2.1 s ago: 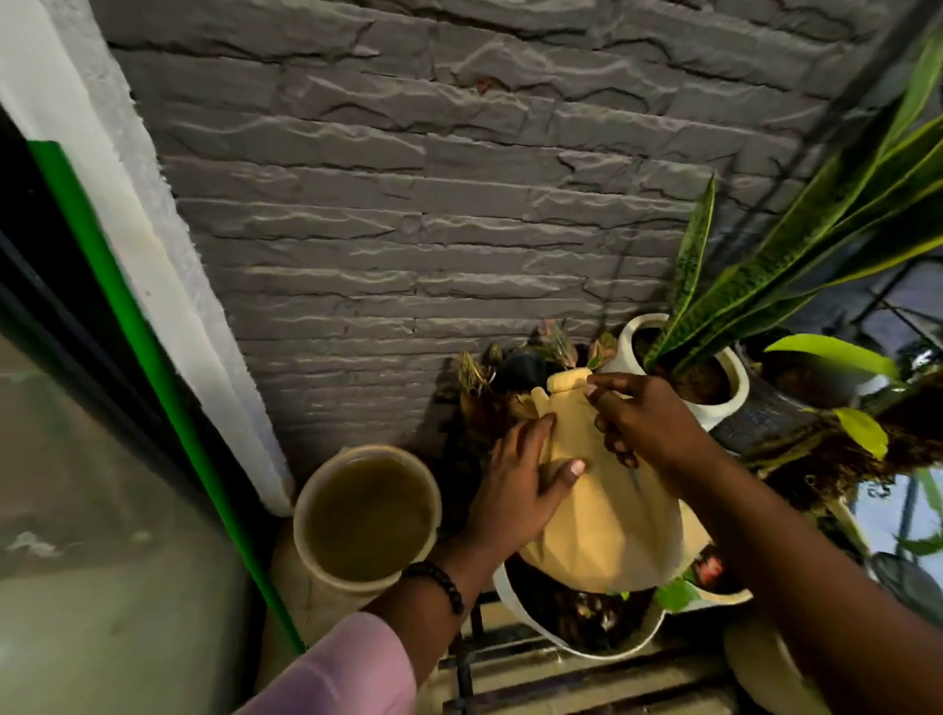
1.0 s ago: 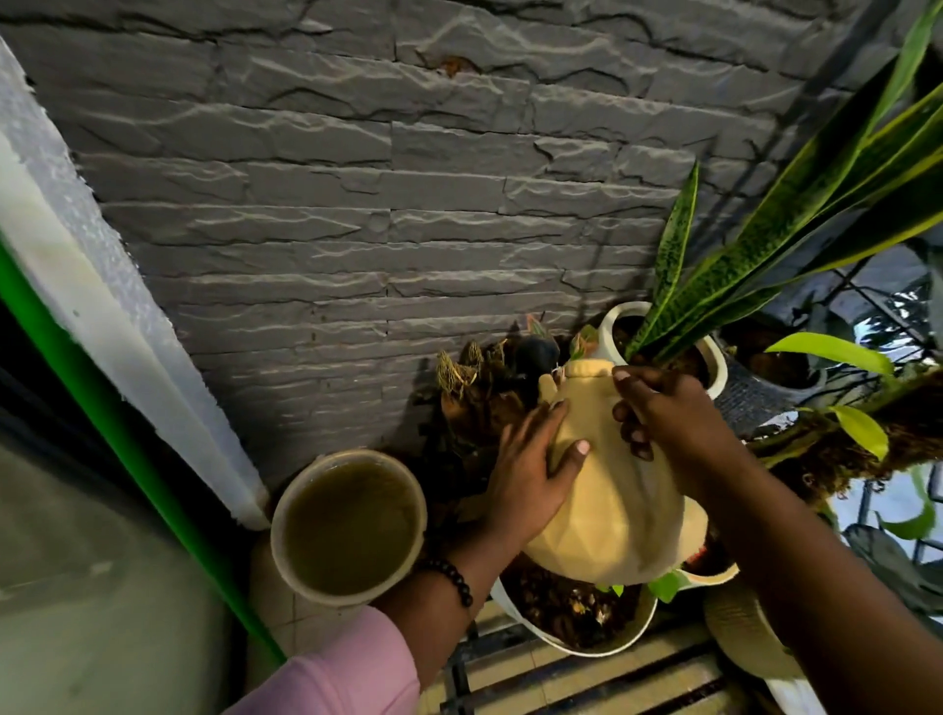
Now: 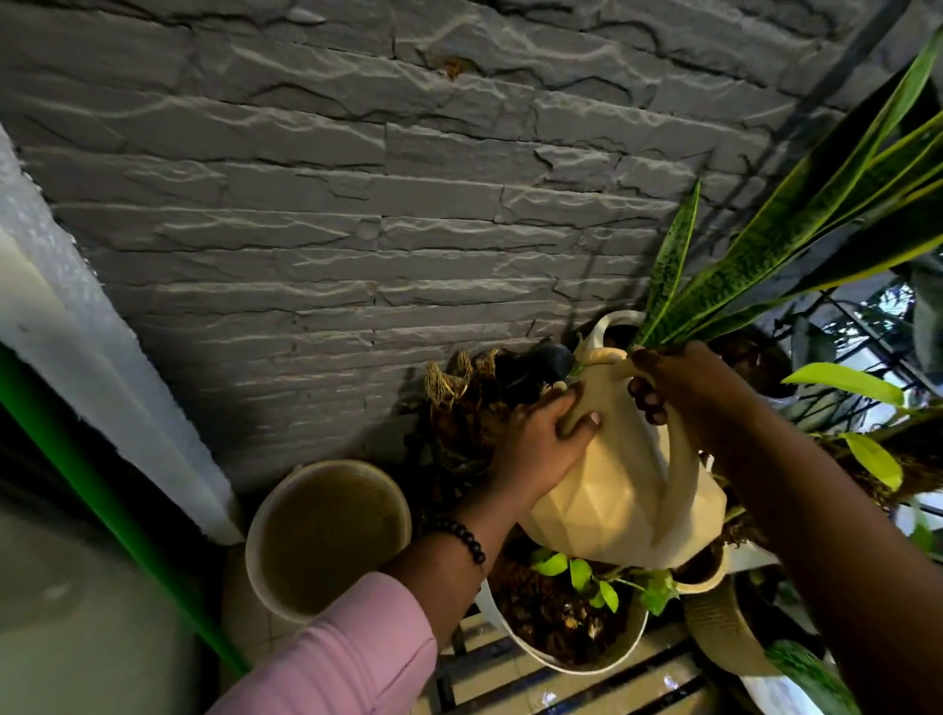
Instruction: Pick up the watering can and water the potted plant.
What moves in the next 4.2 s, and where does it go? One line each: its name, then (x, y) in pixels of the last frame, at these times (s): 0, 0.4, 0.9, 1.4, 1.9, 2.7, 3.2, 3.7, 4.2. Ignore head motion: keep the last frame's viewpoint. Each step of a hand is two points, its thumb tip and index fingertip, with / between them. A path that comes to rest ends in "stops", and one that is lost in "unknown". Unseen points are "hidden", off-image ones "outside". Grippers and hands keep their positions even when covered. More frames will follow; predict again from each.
faceted beige watering can with black nozzle: (619, 469) (631, 453) (624, 453) (601, 491) (577, 560) outside outside outside outside
left hand: (597, 413)/(575, 382) (599, 401)/(572, 374) (591, 402)/(565, 374) (586, 449)/(566, 400) (572, 542)/(562, 471) outside/(661, 657) outside outside outside
right hand: (633, 349)/(621, 365) (619, 329)/(618, 357) (608, 333)/(608, 354) (628, 391)/(623, 412) (636, 499)/(621, 553) outside outside outside outside

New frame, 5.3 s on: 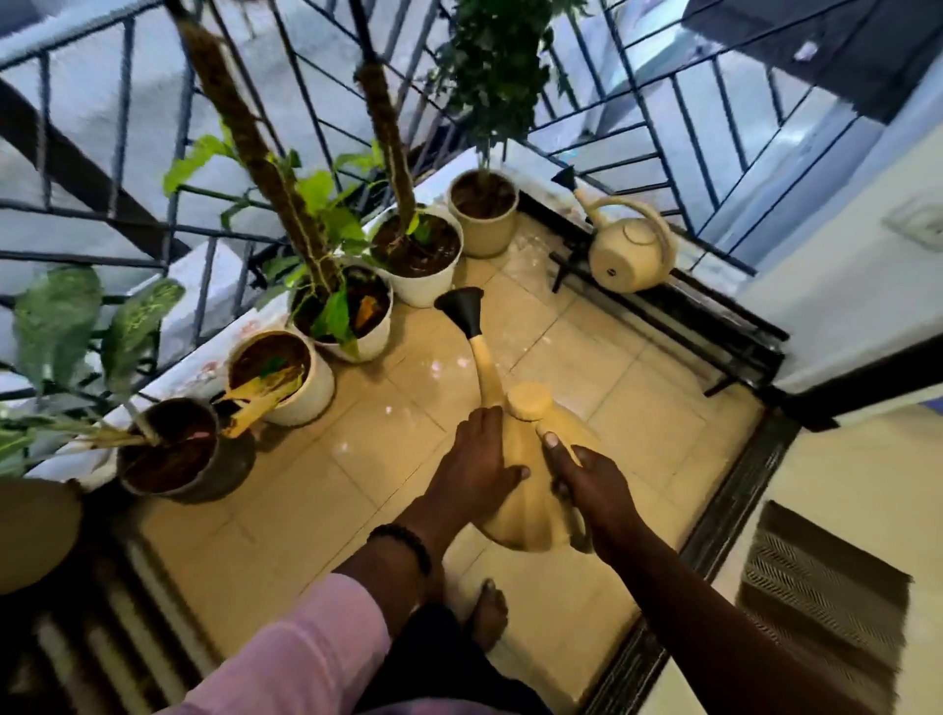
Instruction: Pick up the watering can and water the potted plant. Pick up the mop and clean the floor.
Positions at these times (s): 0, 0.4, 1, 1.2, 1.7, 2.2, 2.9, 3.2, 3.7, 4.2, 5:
faceted beige watering can with black nozzle: (530, 464) (624, 398) (698, 325) (724, 316) (757, 299) (735, 309) (723, 325) stops
left hand: (528, 470)/(504, 410) (637, 380)/(615, 330) (716, 296)/(695, 257) (748, 289)/(722, 249) (804, 263)/(759, 253) (761, 290)/(736, 270) (745, 310)/(729, 292) (744, 313)/(733, 293) (749, 320)/(740, 297) (739, 317)/(727, 303) (662, 312)/(630, 306)
right hand: (552, 431)/(550, 474) (694, 345)/(657, 390) (766, 257)/(744, 297) (798, 245)/(779, 277) (816, 268)/(810, 275) (784, 295)/(787, 294) (770, 312)/(769, 315) (773, 310)/(767, 324) (785, 311)/(779, 323) (768, 320)/(771, 302) (704, 297)/(684, 286)

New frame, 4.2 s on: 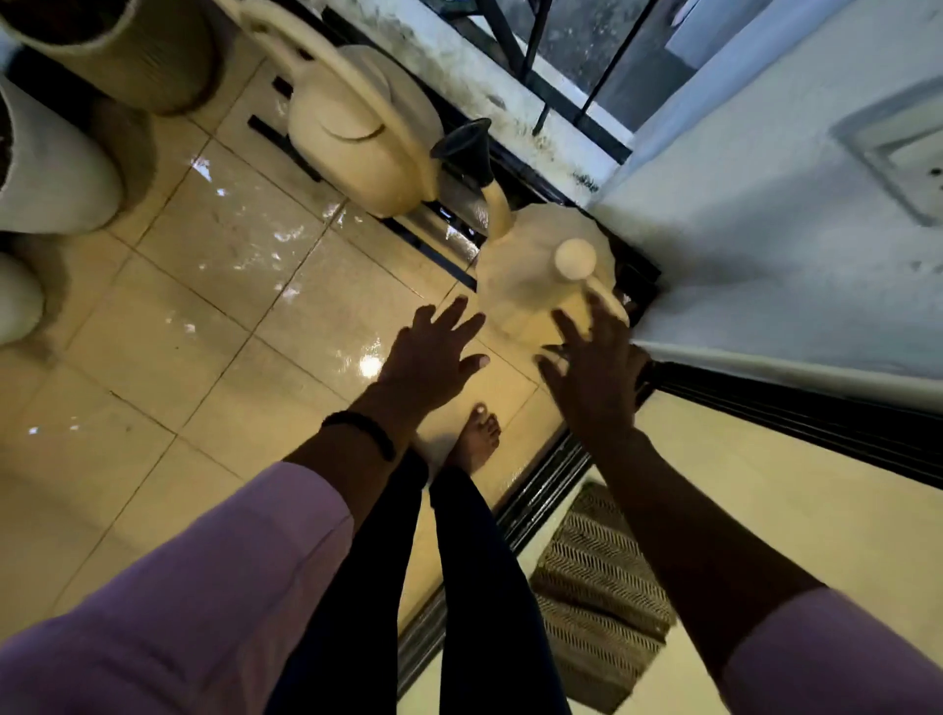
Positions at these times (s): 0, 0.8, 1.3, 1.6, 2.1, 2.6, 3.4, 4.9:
left hand: (484, 357)/(480, 308) (30, 636)/(19, 558) outside outside outside outside outside outside
right hand: (539, 360)/(560, 312) (188, 541)/(185, 464) outside outside outside outside outside outside

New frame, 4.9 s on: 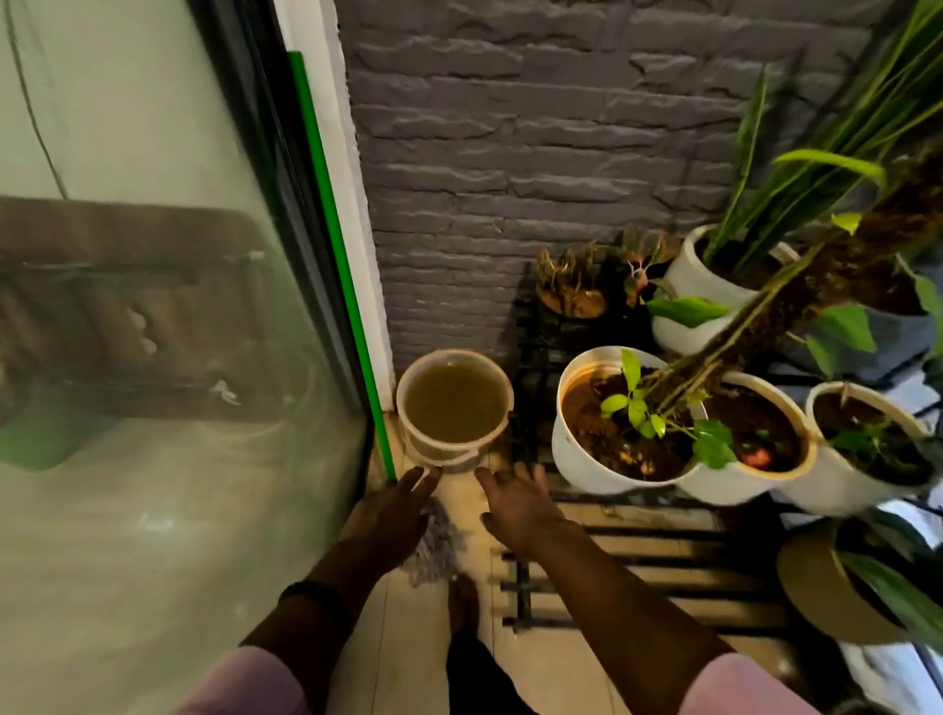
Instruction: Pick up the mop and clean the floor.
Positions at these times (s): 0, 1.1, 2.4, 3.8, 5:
green-handled string mop: (351, 302) (349, 269) (406, 209) (389, 260) (435, 320)
left hand: (430, 514)/(438, 464) (373, 266)/(355, 251) (416, 47)/(429, 98) (422, 172)/(400, 185) (442, 222)/(428, 240)
right hand: (486, 515)/(479, 475) (412, 298)/(402, 294) (392, 212)/(393, 227) (374, 301)/(374, 293) (430, 360)/(431, 363)

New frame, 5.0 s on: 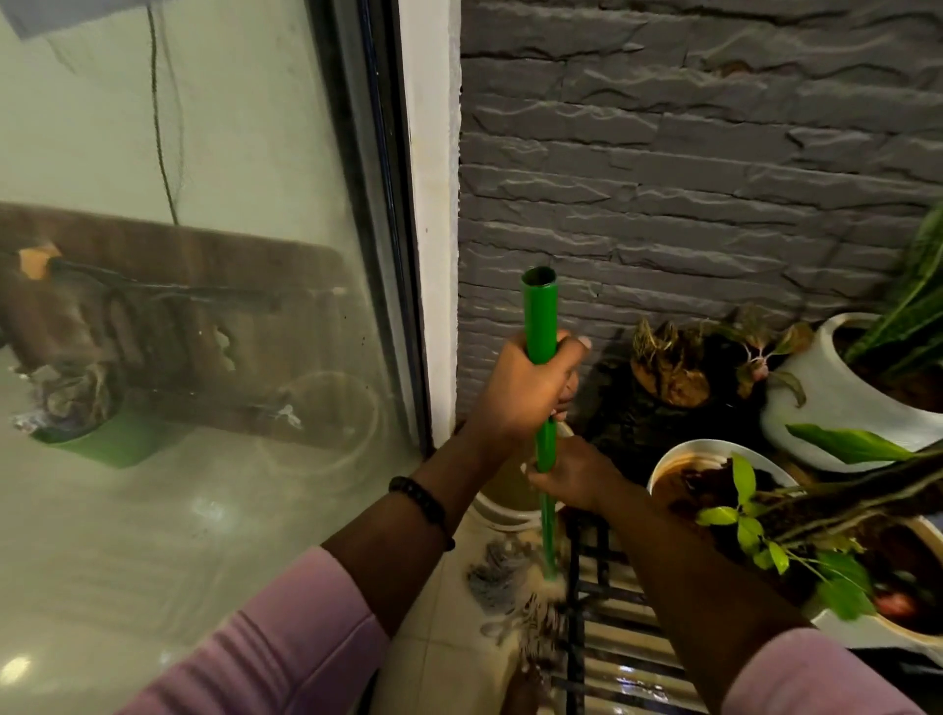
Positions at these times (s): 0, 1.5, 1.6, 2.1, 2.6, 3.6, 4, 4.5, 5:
green-handled string mop: (547, 442) (583, 471) (572, 454) (582, 413) (511, 403) (528, 434) (491, 469) (458, 569) (480, 673)
left hand: (579, 347)/(566, 377) (633, 369)/(615, 388) (620, 345)/(599, 365) (624, 334)/(616, 353) (586, 319)/(567, 327) (539, 339)/(529, 352) (534, 361)/(521, 373) (491, 461)/(467, 483) (523, 590)/(498, 625)
right hand: (526, 470)/(527, 473) (551, 504)/(565, 521) (545, 482)/(554, 494) (559, 438)/(570, 446) (477, 435)/(482, 438) (511, 464)/(526, 470) (466, 507)/(472, 517) (445, 588)/(450, 602) (468, 678)/(478, 680)

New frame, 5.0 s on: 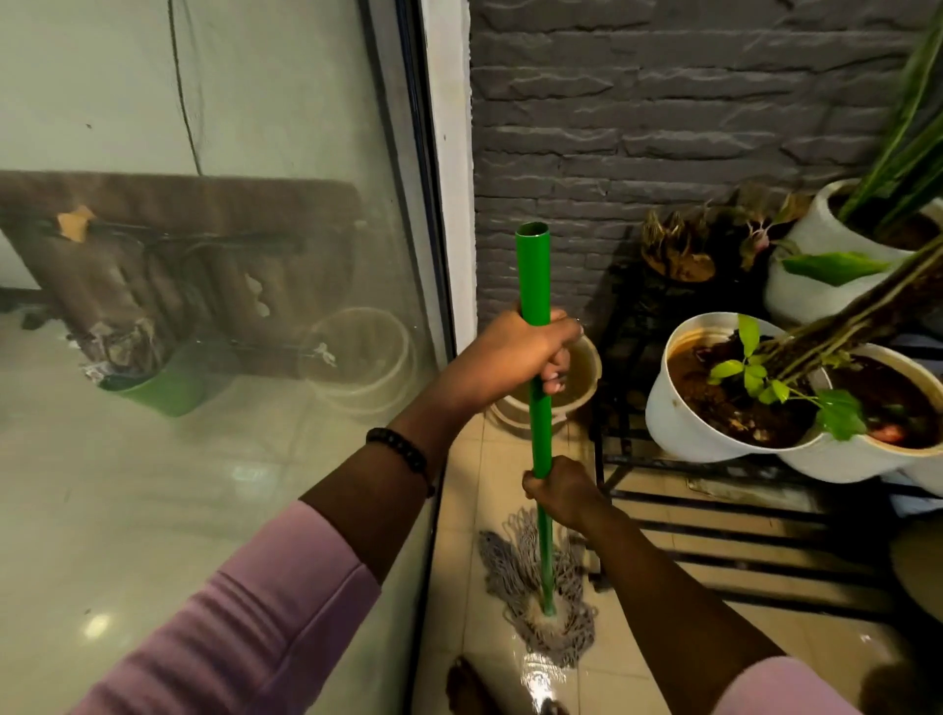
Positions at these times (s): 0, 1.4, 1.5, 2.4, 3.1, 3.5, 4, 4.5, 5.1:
green-handled string mop: (541, 439) outside outside (713, 579) (789, 679) (905, 666) outside outside outside
left hand: (575, 336)/(561, 346) outside outside (714, 510)/(712, 544) (784, 676)/(797, 693) (908, 657)/(929, 683) outside outside outside
right hand: (526, 474)/(534, 482) (853, 710)/(851, 690) (845, 702)/(845, 690) (659, 579)/(652, 539) (766, 672)/(753, 649) (886, 666)/(861, 640) outside outside outside

